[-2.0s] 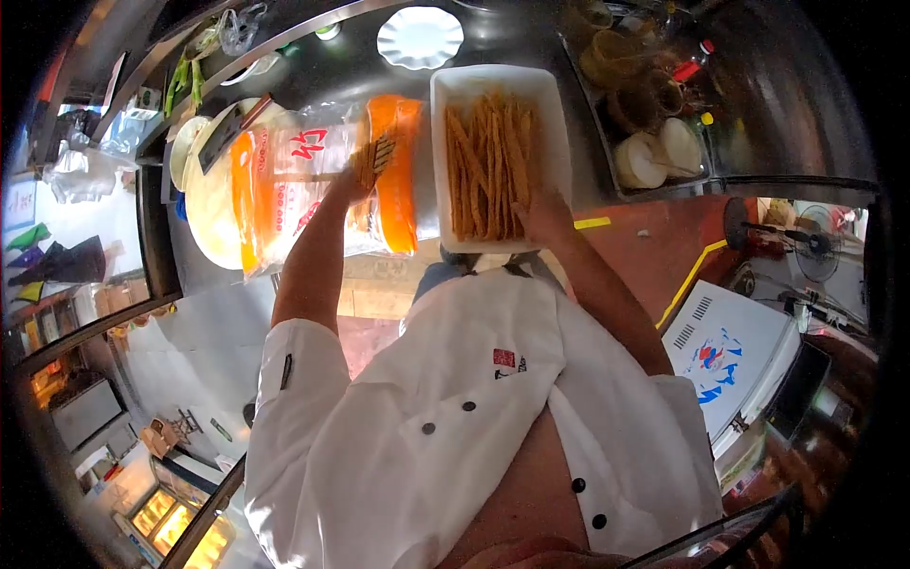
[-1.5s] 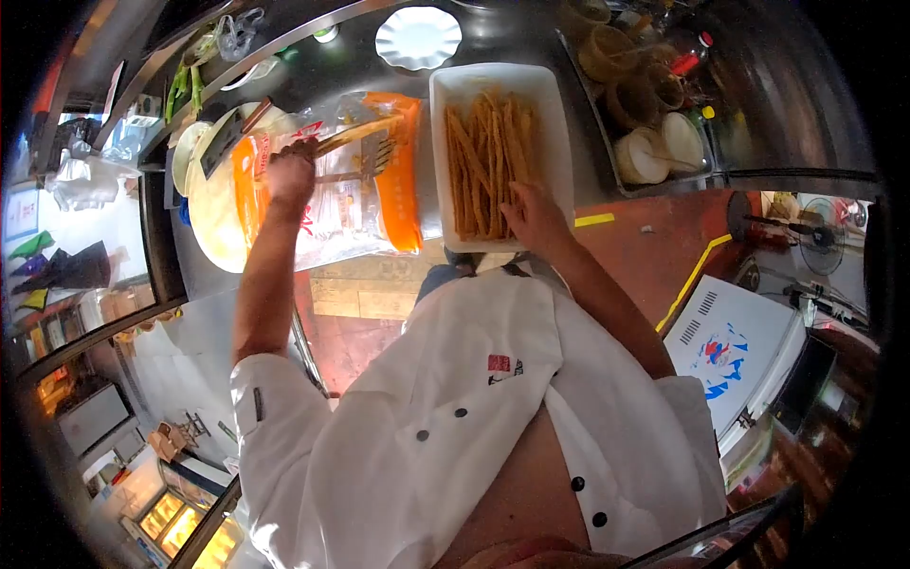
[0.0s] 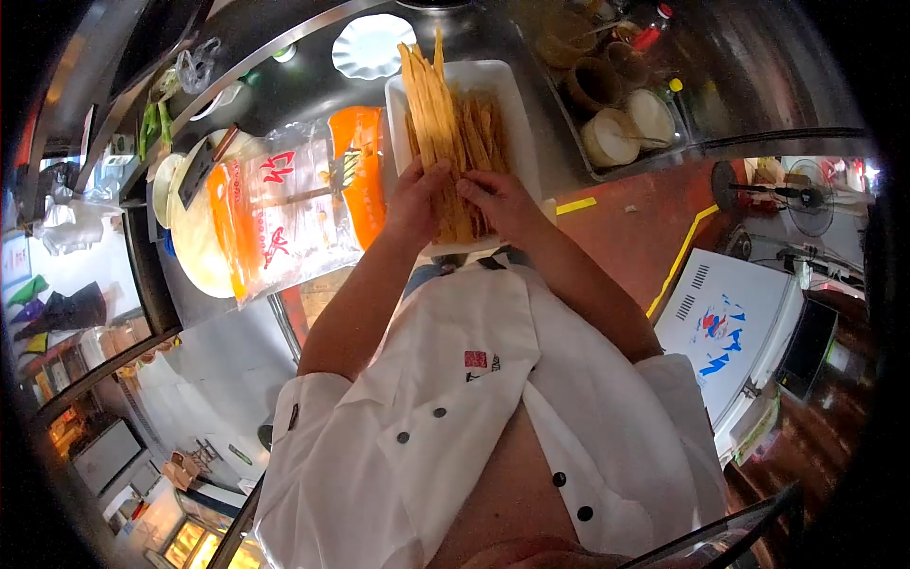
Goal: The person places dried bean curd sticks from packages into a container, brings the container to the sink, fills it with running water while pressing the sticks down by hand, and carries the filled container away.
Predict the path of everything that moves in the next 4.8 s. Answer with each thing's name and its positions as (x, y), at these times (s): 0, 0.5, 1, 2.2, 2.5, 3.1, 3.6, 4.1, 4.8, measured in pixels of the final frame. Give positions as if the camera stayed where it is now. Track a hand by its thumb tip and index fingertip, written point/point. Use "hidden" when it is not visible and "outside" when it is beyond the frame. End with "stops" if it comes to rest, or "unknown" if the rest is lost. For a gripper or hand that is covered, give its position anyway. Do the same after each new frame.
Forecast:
large bunch of dried bean curd sticks: (437, 131) (439, 131) (437, 141) (432, 139) (435, 140) (437, 141) (445, 130) (437, 132) (437, 152)
left hand: (441, 165)/(448, 150) (448, 164)/(451, 150) (443, 160)/(457, 152) (445, 166)/(451, 163) (446, 167)/(454, 163) (427, 161)/(429, 152) (425, 151)/(449, 138) (451, 157)/(453, 147) (437, 156)/(445, 153)
right hand: (459, 187)/(457, 188) (466, 184)/(467, 178) (456, 190)/(455, 192) (458, 182)/(462, 181) (462, 179)/(474, 181) (478, 175)/(482, 171) (449, 183)/(456, 179) (459, 172)/(459, 170) (511, 161)/(501, 165)

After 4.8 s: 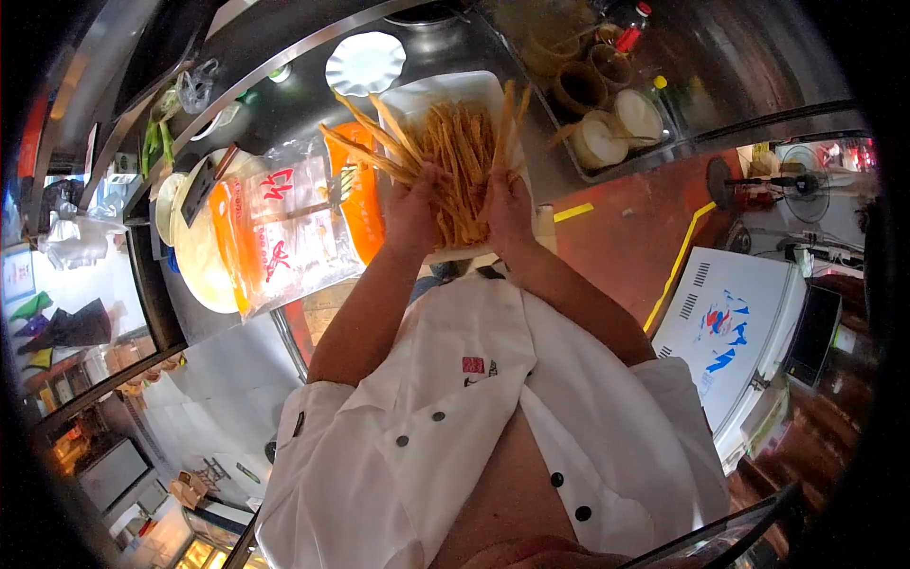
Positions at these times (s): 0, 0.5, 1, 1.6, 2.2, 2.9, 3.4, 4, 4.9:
large bunch of dried bean curd sticks: (427, 161) (446, 155) (421, 156) (451, 159) hidden hidden hidden hidden hidden
orange and clear plastic package: (299, 215) (299, 215) (299, 215) (299, 215) (299, 215) (299, 215) (299, 215) (299, 215) (305, 238)
left hand: (426, 164)/(434, 161) (433, 156)/(447, 148) (383, 143)/(412, 151) (452, 181)/(461, 196) (449, 216)/(448, 208) (474, 217)/(483, 185) (491, 220)/(496, 175) (356, 252)/(341, 232) (362, 218)/(359, 209)
right hand: (498, 166)/(489, 171) (471, 148)/(475, 147) (516, 122)/(490, 136) (474, 178)/(480, 177) (433, 227)/(436, 228) (491, 213)/(486, 202) (540, 204)/(543, 199) (526, 204)/(532, 208) (394, 240)/(398, 241)

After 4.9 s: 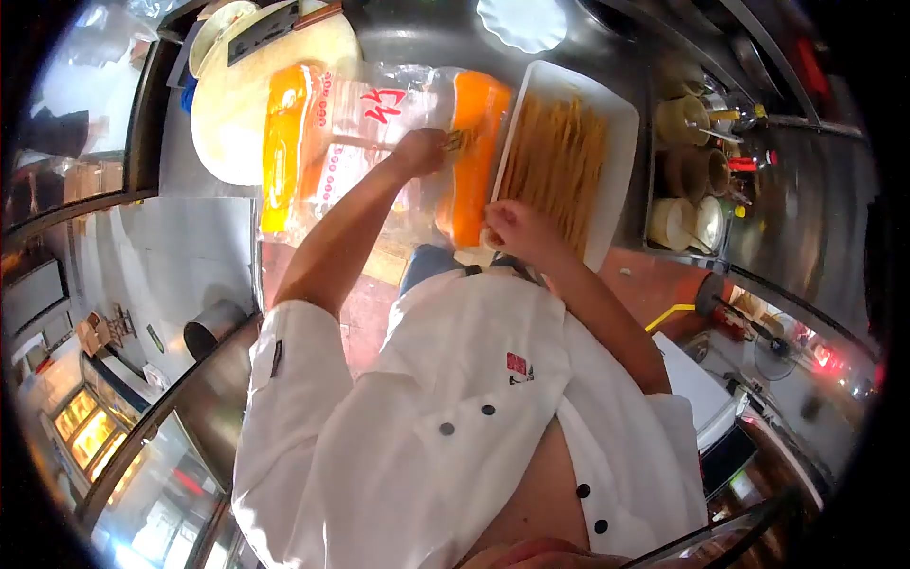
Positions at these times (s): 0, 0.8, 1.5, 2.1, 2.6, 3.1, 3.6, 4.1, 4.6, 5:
small bunch of dried bean curd sticks: hidden hidden (455, 87) (541, 89) (600, 161) (588, 196) (537, 128) (565, 180) hidden hidden
orange and clear plastic package: (381, 154) (385, 143) (377, 130) stops
left hand: (442, 162)/(442, 150) (439, 111)/(439, 95) (465, 97)/(455, 87) (552, 90)/(551, 79) (630, 158)/(635, 165) (577, 163)/(589, 169) (517, 96)/(533, 122) (548, 195)/(546, 204) (527, 228)/(529, 218) (510, 205)/(503, 188)
right hand: (488, 216)/(485, 215) (458, 239)/(460, 251) (553, 241)/(546, 241) (577, 246)/(565, 249) (581, 224)/(570, 216) (610, 204)/(599, 209) (656, 228)/(649, 223) (545, 230)/(547, 232) (545, 237)/(548, 235) (623, 271)/(621, 266)

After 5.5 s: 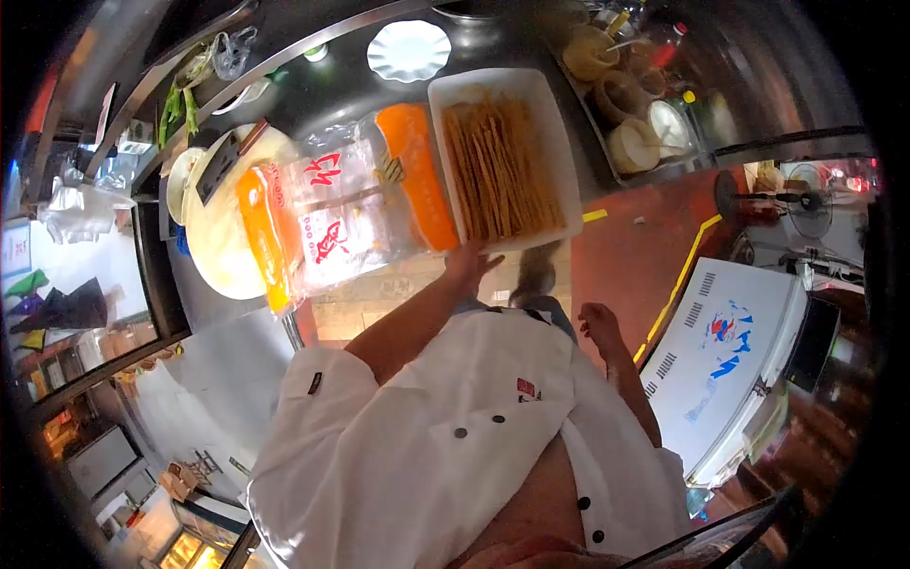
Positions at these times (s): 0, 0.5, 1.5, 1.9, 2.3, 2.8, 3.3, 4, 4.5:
white rectangular plastic container: (505, 159) (571, 275) (624, 524) (614, 544) stops
left hand: (489, 244)/(487, 237) (473, 355)/(482, 341) (641, 509)/(634, 508) (625, 539)/(620, 536) (642, 533)/(646, 523) (656, 526)/(657, 526) (669, 528)/(665, 533) (667, 528)/(662, 529) (659, 523)/(654, 526)
right hand: (585, 305)/(581, 309) (584, 384)/(579, 382) (602, 544)/(603, 538) (596, 564)/(596, 559) outside (644, 558)/(643, 555) (664, 527)/(665, 523) stops

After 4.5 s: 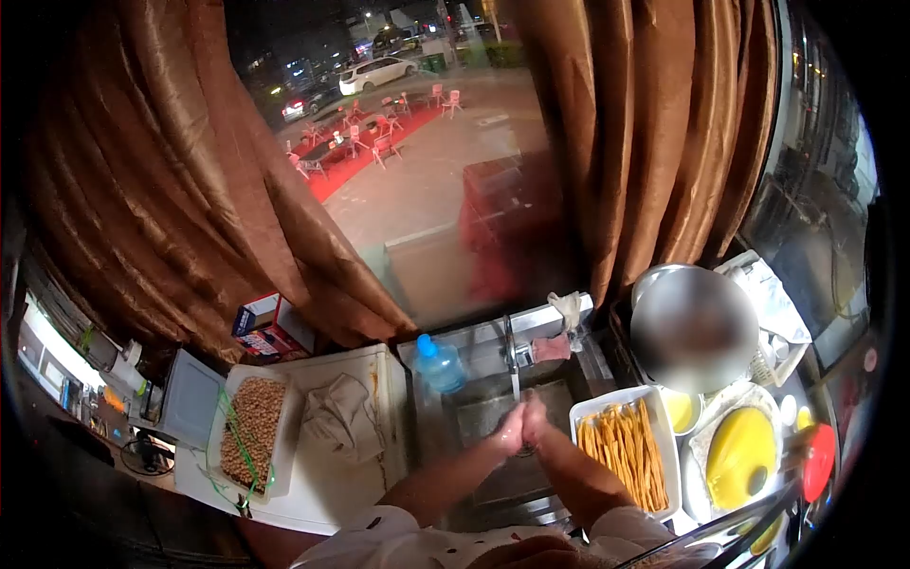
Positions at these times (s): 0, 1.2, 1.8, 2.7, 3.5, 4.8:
white rectangular plastic container: (626, 452) (615, 463) (582, 460) (582, 452) (576, 453) (582, 448)
left hand: (524, 401)/(535, 406) (578, 453)/(559, 447) (554, 486)/(560, 477) (519, 457)/(516, 456) (507, 385)/(500, 373) (520, 441)/(515, 434)
right hand: (530, 392)/(515, 402) (658, 477)/(684, 457) (644, 492)/(650, 485) (650, 447)/(656, 449) (651, 445)/(658, 446) (650, 455)/(656, 460)

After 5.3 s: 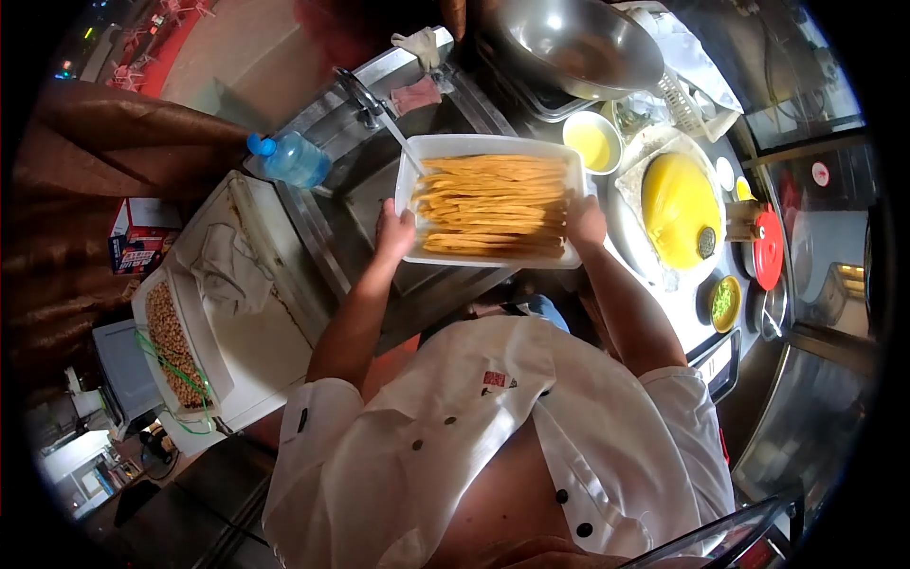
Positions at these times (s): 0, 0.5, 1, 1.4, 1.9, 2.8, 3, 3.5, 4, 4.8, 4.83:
left hand: (405, 210)/(399, 203) (385, 258)/(377, 249) (347, 334)/(346, 320) (343, 331)/(331, 318) (344, 316)/(333, 308) unknown

